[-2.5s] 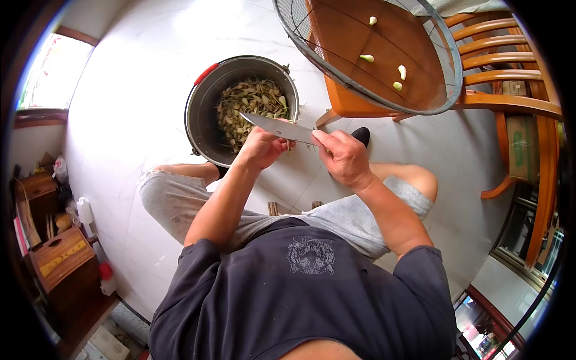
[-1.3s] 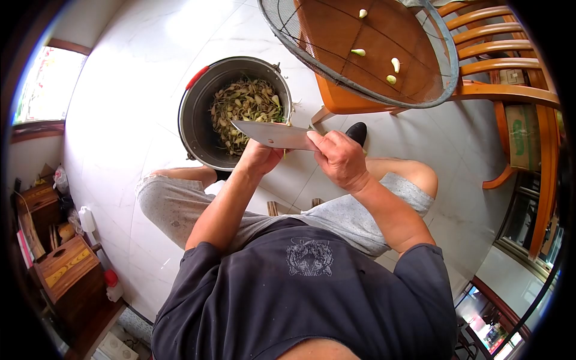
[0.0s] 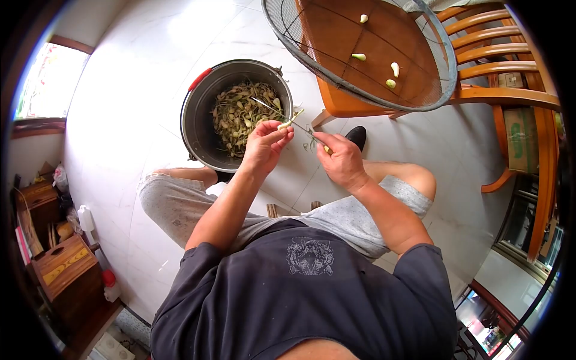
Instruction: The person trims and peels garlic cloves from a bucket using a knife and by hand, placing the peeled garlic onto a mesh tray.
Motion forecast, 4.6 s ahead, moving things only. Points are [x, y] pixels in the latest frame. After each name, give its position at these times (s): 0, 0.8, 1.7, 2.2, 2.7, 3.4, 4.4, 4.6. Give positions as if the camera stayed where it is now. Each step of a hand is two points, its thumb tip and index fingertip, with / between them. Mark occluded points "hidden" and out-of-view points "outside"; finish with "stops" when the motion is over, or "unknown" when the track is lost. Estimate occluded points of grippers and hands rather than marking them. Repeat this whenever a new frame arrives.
steel kitchen knife: [295, 124] [314, 132] [309, 134] [303, 128] [302, 120] [283, 126] [324, 122] [315, 118]
small ivory garlic clove: [284, 125] [283, 119] [392, 75] stops
small pale green garlic clove: hidden hidden hidden hidden [238, 89] [276, 126] [291, 127] [285, 122]
left hand: [283, 129]/[278, 123] [279, 119]/[278, 115] [332, 31]/[325, 36] [237, 108]/[239, 105] [239, 94]/[237, 92] [276, 127]/[275, 128] [286, 124]/[291, 121] [280, 122]/[284, 117]
right hand: [320, 146]/[316, 137] [334, 152]/[333, 147] [327, 154]/[328, 146] [324, 149]/[325, 142] [321, 144]/[321, 135] [314, 147]/[310, 136] [344, 146]/[342, 138] [334, 143]/[332, 134]

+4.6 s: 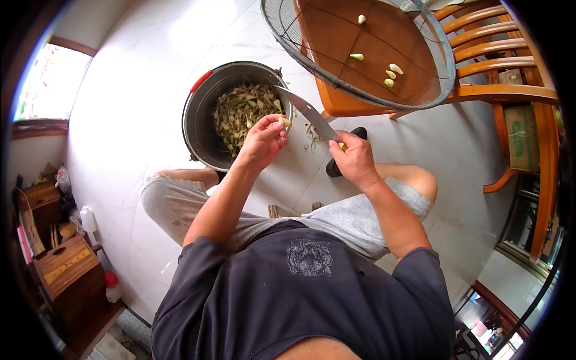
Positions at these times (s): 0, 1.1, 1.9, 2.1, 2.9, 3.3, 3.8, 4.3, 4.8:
steel kitchen knife: [314, 118] [297, 129] [293, 133] [294, 132] [311, 137] [313, 136] [315, 122] [300, 115] [292, 111]
small pale green garlic clove: [284, 121] hidden hidden hidden [319, 89] [385, 46] stops
left hand: [279, 122]/[283, 117] [290, 130]/[289, 126] [291, 130]/[293, 126] [291, 131]/[292, 127] [323, 90]/[319, 88] [317, 65]/[310, 73] [309, 135]/[309, 141] [248, 123]/[245, 122] [251, 117]/[249, 117]
right hand: [333, 142]/[330, 134] [326, 149]/[322, 135] [325, 150]/[321, 135] [324, 150]/[321, 137] [336, 154]/[335, 152] [333, 155]/[335, 151] [331, 146]/[334, 140] [322, 139]/[319, 131] [315, 137]/[312, 123]

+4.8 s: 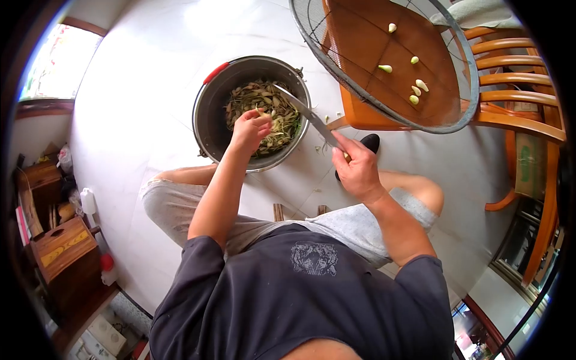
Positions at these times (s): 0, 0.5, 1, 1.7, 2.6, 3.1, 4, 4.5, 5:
steel kitchen knife: [315, 120] [302, 139] [308, 145] [310, 144] [326, 126] [312, 147] [333, 144] [325, 142] [324, 129]
yellowish garlic clove: [263, 113] hidden hidden hidden [297, 124] [306, 118] [326, 104] [410, 78] [410, 78]
left hand: [267, 117]/[264, 116] [294, 133]/[293, 126] [303, 136]/[307, 132] [304, 138]/[307, 131] [306, 135]/[305, 128] [311, 148]/[312, 151] [334, 120]/[333, 109] [304, 53]/[299, 58] [262, 110]/[262, 108]
right hand: [336, 150]/[335, 135] [330, 162]/[328, 138] [338, 161]/[337, 142] [337, 167]/[336, 143] [348, 158]/[344, 146] [343, 164]/[339, 147] [352, 164]/[347, 158] [349, 164]/[345, 160] [345, 156]/[343, 148]

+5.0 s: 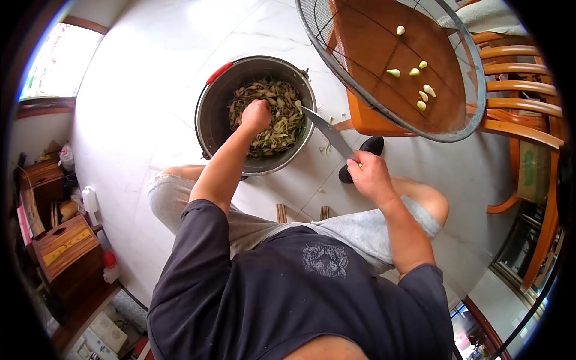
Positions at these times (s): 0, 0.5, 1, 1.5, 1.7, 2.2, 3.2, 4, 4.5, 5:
steel kitchen knife: [330, 134] [331, 137] [317, 134] [308, 159] [311, 159] [311, 159] [339, 138] [323, 148] [339, 143] [335, 152]
cream garlic clove: hidden hidden [278, 114] hidden hidden hidden [301, 133] [309, 129] [315, 125] [432, 97]
left hand: [267, 112]/[267, 109] [269, 110]/[270, 108] [279, 117]/[280, 112] [303, 146]/[306, 139] [305, 146]/[307, 139] [305, 148]/[308, 144] [300, 135]/[297, 129] [311, 143]/[311, 139] [313, 129]/[319, 128] [371, 53]/[359, 53]
right hand: [351, 161]/[349, 153] [352, 161]/[352, 153] [345, 161]/[340, 151] [340, 169]/[338, 156] [343, 170]/[340, 156] [344, 170]/[341, 156] [357, 164]/[353, 154] [349, 170]/[346, 158] [366, 171]/[362, 166] [359, 174]/[354, 168]

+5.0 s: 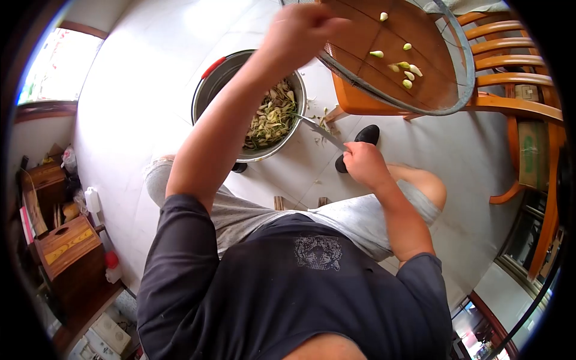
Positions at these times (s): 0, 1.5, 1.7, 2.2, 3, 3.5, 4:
steel kitchen knife: [324, 133] [298, 131] [299, 131] [322, 113] [312, 121] [315, 124] [342, 121]
left hand: [341, 28]/[332, 30] [297, 124]/[301, 119] [299, 122]/[301, 120] [301, 127]/[305, 118] [311, 121]/[312, 118] [313, 122]/[314, 121] [306, 120]/[310, 120]
right hand: [348, 154]/[344, 149] [330, 144]/[326, 129] [331, 145]/[327, 131] [346, 141]/[342, 133] [343, 147]/[338, 132] [343, 150]/[341, 132] [362, 145]/[359, 139]

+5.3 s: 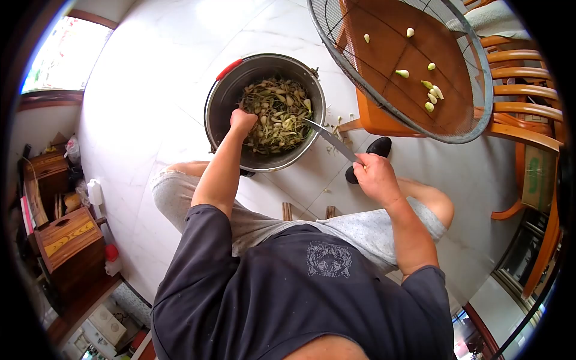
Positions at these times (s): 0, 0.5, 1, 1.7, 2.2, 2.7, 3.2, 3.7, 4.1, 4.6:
steel kitchen knife: [336, 142] [334, 144] [329, 142] [323, 142] [331, 153] [332, 151] [358, 143] [351, 134] [362, 125] [351, 129]
green-skinned garlic clove: hidden hidden [254, 110] [316, 147] [322, 147] [328, 147] [334, 147] [335, 145] [343, 160] [339, 170]
left hand: [254, 119]/[249, 118] [257, 117]/[250, 119] [252, 110]/[251, 110] [318, 146]/[318, 137] [329, 141]/[329, 134] [331, 142]/[331, 135] [331, 152]/[334, 139] [332, 148]/[333, 138] [337, 162]/[341, 152] [339, 176]/[340, 162]
right hand: [358, 163]/[355, 158] [356, 165]/[353, 159] [353, 164]/[349, 157] [353, 163]/[349, 149] [361, 168]/[359, 154] [361, 169]/[360, 153] [374, 167]/[372, 162] [366, 164]/[363, 152] [356, 163]/[357, 155] [350, 165]/[349, 155]

